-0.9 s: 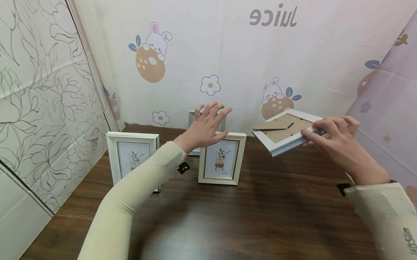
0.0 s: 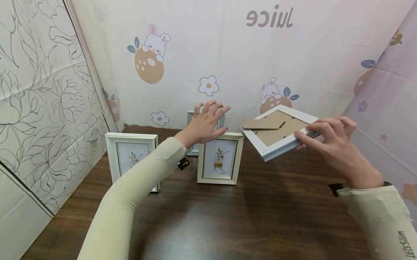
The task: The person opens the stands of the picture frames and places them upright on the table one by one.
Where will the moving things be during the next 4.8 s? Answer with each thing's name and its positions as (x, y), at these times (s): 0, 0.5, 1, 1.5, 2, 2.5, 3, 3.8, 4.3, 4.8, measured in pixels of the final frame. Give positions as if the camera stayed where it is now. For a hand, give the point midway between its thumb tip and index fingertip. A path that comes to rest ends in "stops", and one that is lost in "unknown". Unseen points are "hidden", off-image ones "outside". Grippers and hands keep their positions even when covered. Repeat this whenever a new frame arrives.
silver-gray picture frame: (279, 130) (275, 129) (267, 131) (267, 132) (265, 134) (265, 133) (264, 134) (273, 126) (284, 125) (288, 128)
left hand: (235, 118) (244, 117) (243, 120) (242, 120) (239, 111) (240, 106) (239, 108) (240, 110) (240, 115) (243, 122)
right hand: (308, 143) (305, 142) (297, 144) (295, 145) (294, 146) (295, 146) (294, 145) (305, 134) (310, 127) (314, 127)

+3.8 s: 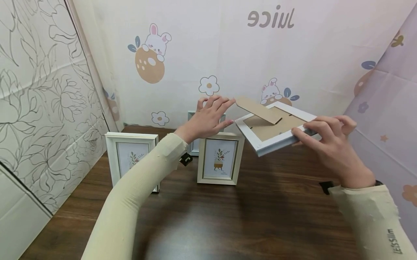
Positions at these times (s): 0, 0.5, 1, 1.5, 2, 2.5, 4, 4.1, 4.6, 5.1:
silver-gray picture frame: (275, 127) (286, 126) (290, 129) (291, 133) (290, 144) (286, 153) (277, 161) (277, 163) (276, 166) (273, 169)
left hand: (241, 111) (241, 115) (244, 123) (246, 124) (251, 127) (255, 130) (268, 136) (268, 137) (267, 141) (266, 144)
right hand: (307, 135) (311, 128) (315, 128) (315, 127) (313, 126) (305, 131) (296, 137) (296, 139) (294, 143) (293, 147)

